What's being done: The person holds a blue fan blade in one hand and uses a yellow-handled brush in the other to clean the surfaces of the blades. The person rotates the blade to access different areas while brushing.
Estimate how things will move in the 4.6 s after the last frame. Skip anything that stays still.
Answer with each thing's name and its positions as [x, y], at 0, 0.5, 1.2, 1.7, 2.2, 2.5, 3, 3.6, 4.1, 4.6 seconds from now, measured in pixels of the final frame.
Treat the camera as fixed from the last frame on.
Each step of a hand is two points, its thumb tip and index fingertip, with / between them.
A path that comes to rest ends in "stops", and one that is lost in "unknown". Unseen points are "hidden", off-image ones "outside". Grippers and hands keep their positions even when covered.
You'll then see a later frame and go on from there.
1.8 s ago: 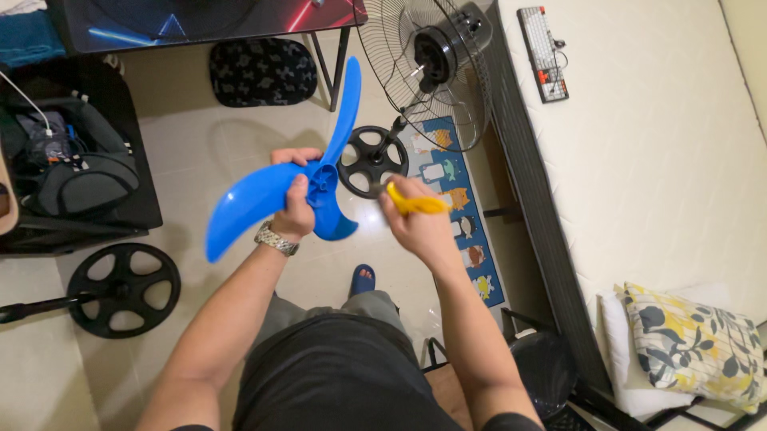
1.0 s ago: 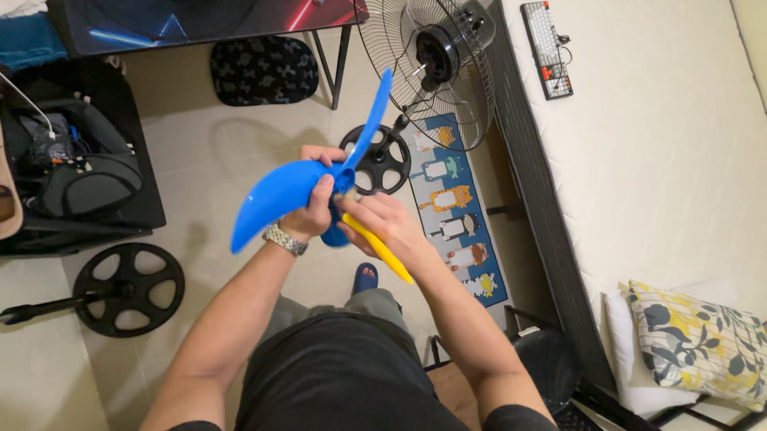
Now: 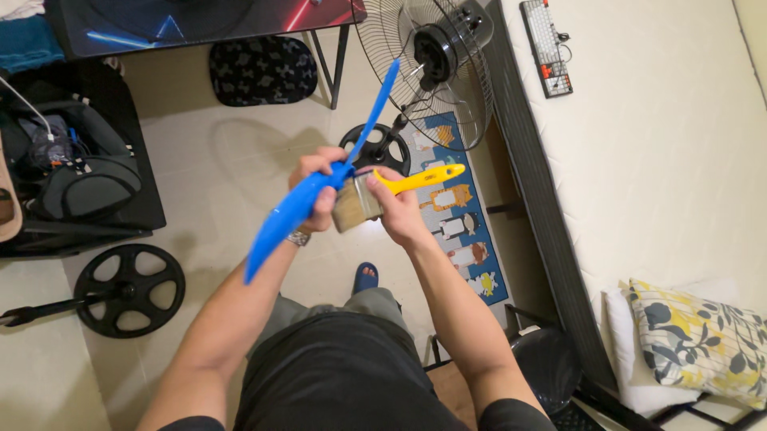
blue three-blade fan propeller: [336, 177] [336, 163] [331, 174] [310, 169] [332, 188] [320, 186] [337, 190] [333, 186] [320, 181] [335, 179]
yellow-handled paintbrush: [388, 189] [388, 196] [357, 224] [414, 214] [358, 237] [369, 233] [367, 226] [390, 202] [411, 197] [390, 195]
left hand: [333, 189]/[327, 169] [327, 174]/[321, 155] [321, 146]/[324, 144] [279, 140]/[301, 145] [322, 156]/[326, 161] [304, 151]/[311, 152] [333, 159]/[337, 162] [322, 200]/[312, 176] [316, 193]/[302, 171] [330, 199]/[316, 176]
right hand: [371, 181]/[361, 177] [359, 189]/[355, 177] [363, 213]/[360, 199] [392, 203]/[396, 186] [344, 235]/[333, 212] [350, 219]/[351, 199] [357, 216]/[354, 196] [362, 195]/[356, 184] [384, 191]/[390, 175] [361, 189]/[355, 182]

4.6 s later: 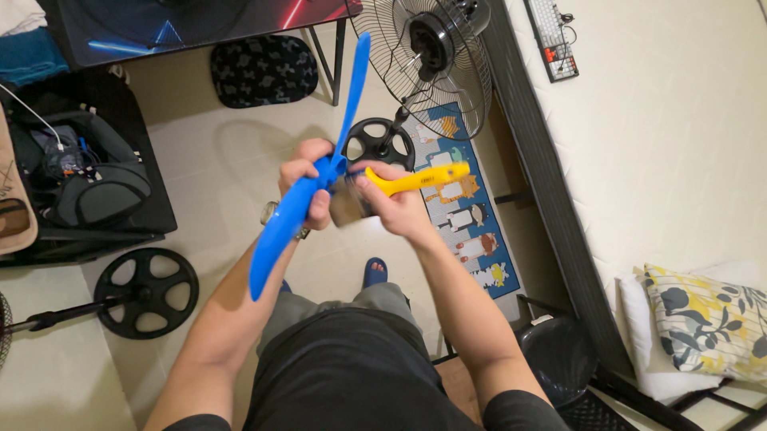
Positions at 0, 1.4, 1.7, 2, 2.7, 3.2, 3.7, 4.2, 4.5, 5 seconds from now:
blue three-blade fan propeller: [331, 172] [343, 176] [345, 209] [349, 202] [342, 189] [342, 190] [345, 191] [346, 193] [343, 196] [336, 191]
yellow-handled paintbrush: [388, 187] [398, 202] [396, 201] [408, 189] [403, 205] [385, 222] [391, 214] [387, 226] [391, 220] [395, 209]
left hand: [327, 193]/[312, 170] [374, 214]/[318, 181] [367, 239]/[337, 217] [325, 227]/[341, 198] [337, 187]/[335, 172] [343, 184]/[342, 175] [338, 178]/[341, 175] [339, 175]/[345, 176] [341, 176]/[347, 183] [330, 172]/[335, 175]
right hand: [358, 182]/[353, 175] [372, 201]/[369, 188] [393, 188]/[376, 199] [407, 165]/[390, 178] [381, 193]/[376, 197] [363, 212]/[366, 196] [362, 209]/[364, 198] [360, 215]/[367, 197] [361, 223]/[360, 211] [369, 204]/[375, 193]

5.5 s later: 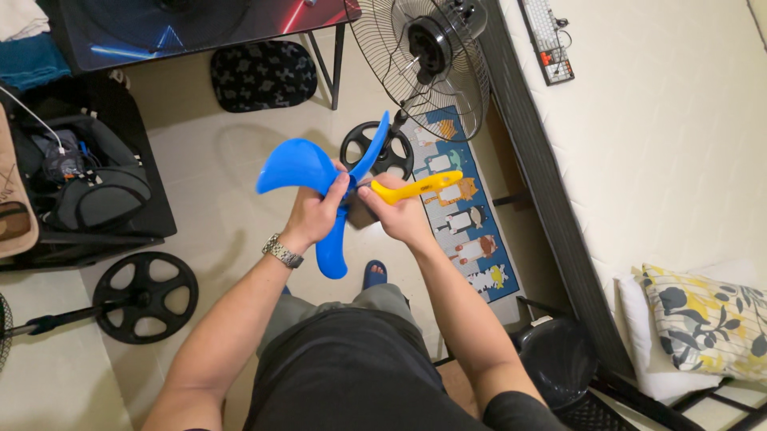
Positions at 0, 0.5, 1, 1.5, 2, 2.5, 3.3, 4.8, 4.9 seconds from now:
blue three-blade fan propeller: [343, 189] [335, 181] [340, 171] [325, 170] [340, 168] [321, 172] [323, 181] [314, 195] [321, 203]
yellow-handled paintbrush: [393, 195] [408, 179] [379, 202] [400, 175] [391, 185] [417, 171] [413, 230] [491, 216] [482, 230]
left hand: [345, 177]/[345, 173] [336, 188]/[332, 166] [335, 164]/[338, 156] [310, 147]/[320, 149] [335, 167]/[335, 152] [309, 157]/[316, 145] [307, 190]/[314, 153] [250, 188]/[312, 163] [266, 204]/[310, 165]
right hand: [364, 193]/[367, 196] [379, 173]/[382, 179] [354, 194]/[359, 178] [388, 164]/[398, 153] [357, 183]/[362, 174] [393, 171]/[408, 169] [400, 214]/[385, 199] [491, 193]/[478, 183] [479, 210]/[460, 195]

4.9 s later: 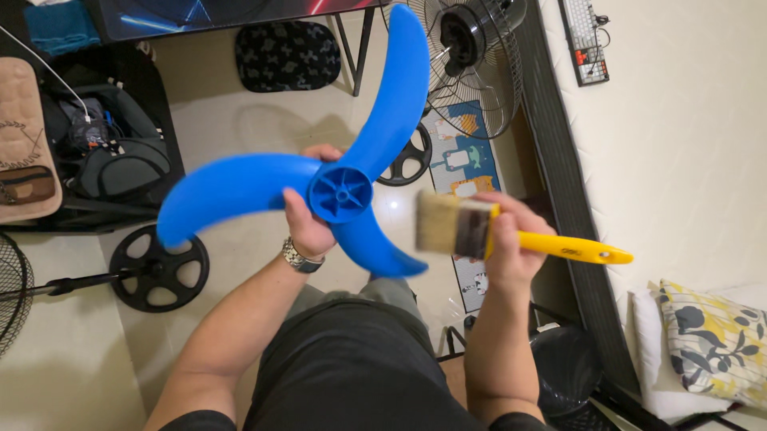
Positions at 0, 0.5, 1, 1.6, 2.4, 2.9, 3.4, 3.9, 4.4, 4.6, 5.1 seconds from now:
blue three-blade fan propeller: [339, 194] [350, 206] [350, 193] [342, 183] [303, 186] [187, 154] [222, 66] outside outside outside outside
yellow-handled paintbrush: [506, 236] [415, 260] [440, 212] [451, 185] [414, 190] [428, 240] [389, 149] [372, 182] [354, 197] [379, 165] [442, 75]
left hand: [284, 192]/[331, 153] [325, 260]/[340, 183] [327, 197]/[348, 158] [312, 145]/[348, 156] [282, 150]/[312, 159] [212, 175]/[206, 134] [234, 90]/[255, 75] outside outside outside outside
right hand: [504, 215]/[486, 196] [385, 243]/[381, 228] [418, 194]/[416, 182] [441, 171]/[430, 163] [398, 175]/[394, 168] [409, 221]/[407, 228] [363, 101]/[358, 98] [352, 156]/[346, 148] [366, 159]/[365, 158] [390, 122]/[396, 123] [441, 30]/[465, 47]

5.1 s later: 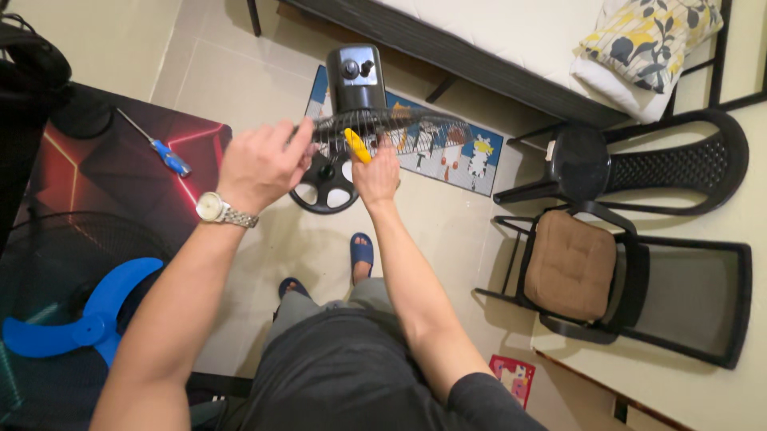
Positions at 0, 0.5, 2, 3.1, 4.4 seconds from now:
yellow-handled paintbrush: [358, 146] [367, 168] [154, 217] stops
left hand: [309, 149]/[310, 120] [323, 177]/[296, 155] [200, 171]/[192, 158] [391, 137]/[401, 87] [390, 145]/[429, 117]
right hand: [352, 146]/[379, 133] [363, 157]/[373, 148] [369, 163]/[360, 161] [368, 134]/[368, 124] [363, 133]/[370, 121]

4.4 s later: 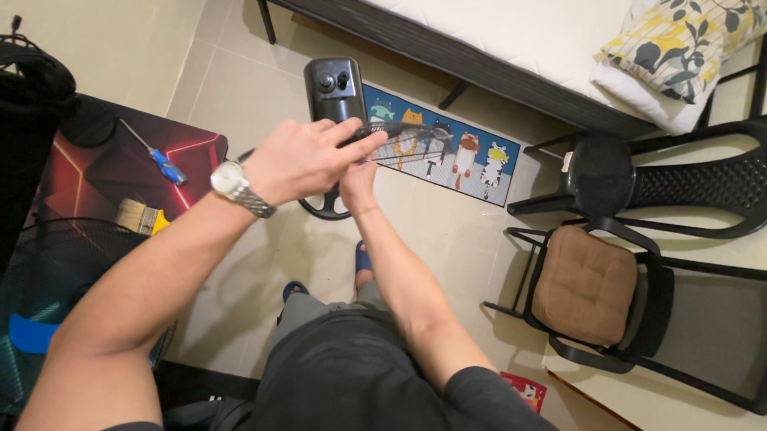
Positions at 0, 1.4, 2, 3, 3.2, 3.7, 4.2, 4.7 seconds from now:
yellow-handled paintbrush: [150, 220] [150, 220] [150, 220] [150, 220] [150, 220] [150, 220] [117, 222] [294, 272]
black plastic fan lock nut: hidden hidden [349, 172] [337, 228] [319, 235] [184, 321] [141, 395] [187, 335]
left hand: [343, 161]/[382, 133] [343, 160]/[374, 130] [338, 161]/[373, 131] [313, 190]/[336, 135] [269, 242]/[228, 207] [162, 309]/[187, 288] [123, 388]/[144, 361] [165, 315]/[195, 302]
right hand: [339, 143]/[348, 130] [388, 164]/[372, 158] [363, 160]/[352, 155] [355, 222]/[329, 207] [329, 231]/[314, 211] [191, 245]/[194, 224] [130, 224]/[133, 216] [266, 256]/[249, 266]

